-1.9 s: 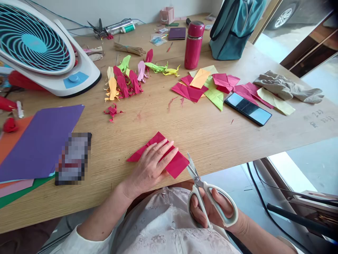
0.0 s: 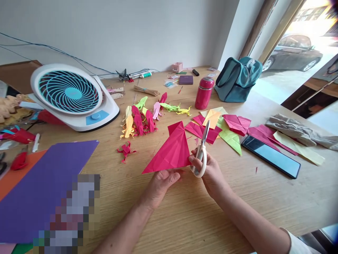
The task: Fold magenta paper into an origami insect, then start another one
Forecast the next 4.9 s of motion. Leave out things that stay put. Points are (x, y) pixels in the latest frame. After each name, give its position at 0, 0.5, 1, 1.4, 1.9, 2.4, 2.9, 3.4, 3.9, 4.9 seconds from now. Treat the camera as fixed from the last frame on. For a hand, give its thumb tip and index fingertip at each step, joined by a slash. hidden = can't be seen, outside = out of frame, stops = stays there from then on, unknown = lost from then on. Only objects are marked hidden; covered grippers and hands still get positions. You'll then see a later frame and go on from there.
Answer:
folded magenta paper: (172, 150) (161, 148) (136, 140) (140, 142) (141, 142) (142, 142) (144, 141) (144, 142) (146, 143) (147, 152)
white-handled scissors: (202, 150) (195, 156) (175, 185) (172, 187) (173, 187) (174, 186) (175, 182) (173, 187) (171, 186) (172, 181)
left hand: (180, 174)/(182, 168) (164, 161)/(162, 164) (143, 154)/(143, 152) (145, 154)/(147, 156) (145, 154)/(146, 157) (145, 154)/(146, 156) (149, 156)/(147, 156) (146, 155)/(148, 153) (149, 155)/(149, 152) (153, 157)/(157, 154)
right hand: (190, 157)/(194, 154) (184, 165)/(186, 160) (175, 187)/(170, 201) (173, 192)/(167, 205) (174, 193)/(169, 207) (174, 192)/(168, 205) (175, 186)/(172, 199) (172, 193)/(170, 204) (170, 191)/(169, 204) (172, 178)/(165, 194)

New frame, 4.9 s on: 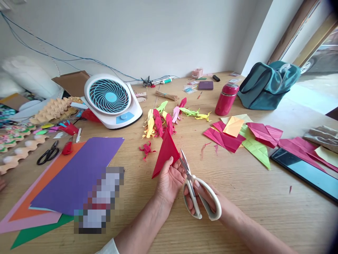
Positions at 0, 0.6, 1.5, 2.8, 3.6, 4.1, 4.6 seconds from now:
left hand: (173, 157)/(177, 154) (175, 156)/(176, 157) (175, 157)/(175, 158) (176, 158)/(177, 161) (177, 158)/(178, 163) (180, 161)/(181, 166) (181, 162)/(182, 166)
right hand: (193, 180)/(184, 195) (191, 183)/(182, 194) (191, 186)/(189, 199) (192, 188)/(188, 202) stops

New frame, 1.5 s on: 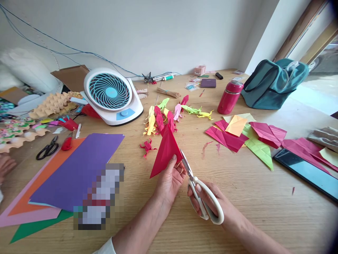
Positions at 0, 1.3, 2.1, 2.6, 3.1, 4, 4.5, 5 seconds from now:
left hand: (176, 155)/(177, 156) (178, 156)/(178, 159) (179, 157)/(180, 161) (182, 159)/(183, 164) (183, 160)/(184, 165) (184, 162)/(186, 168) (185, 162)/(186, 168) (184, 163)/(188, 172)

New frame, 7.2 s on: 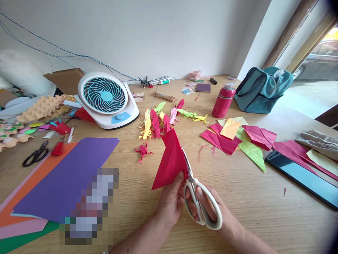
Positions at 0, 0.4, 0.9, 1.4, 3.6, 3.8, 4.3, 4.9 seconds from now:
folded magenta paper: (171, 159) (171, 159) (172, 160) (172, 160) (197, 164) (199, 166) (186, 174) (180, 172)
white-handled scissors: (194, 185) (194, 185) (194, 184) (195, 184) (226, 156) (225, 157) (202, 170) (211, 172)
left hand: (185, 173)/(188, 185) (186, 174)/(188, 185) (185, 173)/(187, 187) (187, 174)/(187, 192) (188, 192)/(188, 173) (161, 174)/(180, 152) (193, 178)/(187, 168) (182, 170)/(178, 167)
right hand: (194, 187)/(182, 197) (194, 187)/(182, 194) (195, 188)/(182, 194) (195, 186)/(182, 194) (210, 170)/(217, 166) (210, 172)/(215, 163) (201, 179)/(206, 181) (203, 182)/(205, 179)

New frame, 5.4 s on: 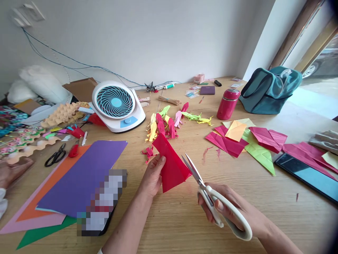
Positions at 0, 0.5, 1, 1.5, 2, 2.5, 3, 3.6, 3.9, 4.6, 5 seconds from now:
folded magenta paper: (171, 164) (166, 162) (164, 161) (175, 169) (181, 173) (175, 179) stops
white-handled scissors: (208, 193) (207, 194) (204, 196) (205, 192) (205, 189) (201, 192) (201, 193) stops
left hand: (166, 156)/(167, 155) (159, 152)/(161, 150) (156, 151)/(158, 150) (172, 161)/(174, 157) (180, 168)/(181, 161) (168, 163)/(171, 159) (172, 164)/(172, 160) stops
right hand: (212, 202)/(204, 208) (211, 203)/(206, 214) (207, 204)/(206, 218) (209, 198)/(206, 211) (207, 197)/(200, 206) (201, 202)/(199, 212) (202, 204)/(200, 215) (201, 203)/(197, 214) (202, 204)/(197, 214) (199, 203)/(193, 213) (199, 203)/(193, 213)

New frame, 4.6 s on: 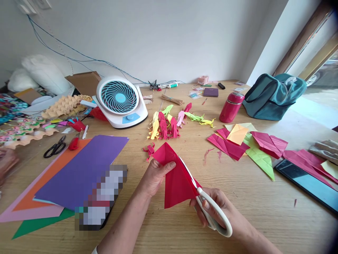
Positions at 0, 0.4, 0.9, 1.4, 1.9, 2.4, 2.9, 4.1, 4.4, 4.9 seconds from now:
left hand: (176, 163)/(175, 158) (177, 163)/(176, 159) (177, 162)/(175, 159) (177, 162)/(175, 159) (176, 161)/(173, 160) (178, 162)/(176, 160) (180, 165)/(177, 160) (174, 160)/(173, 159) (171, 158)/(172, 158) (171, 158)/(171, 157)
right hand: (201, 202)/(193, 212) (201, 202)/(193, 212) (201, 202)/(193, 209) (201, 202)/(194, 209) (202, 200)/(191, 210) (203, 201)/(193, 214) (204, 200)/(199, 217) (205, 206)/(201, 219) (204, 206)/(204, 221) (201, 206)/(205, 222)

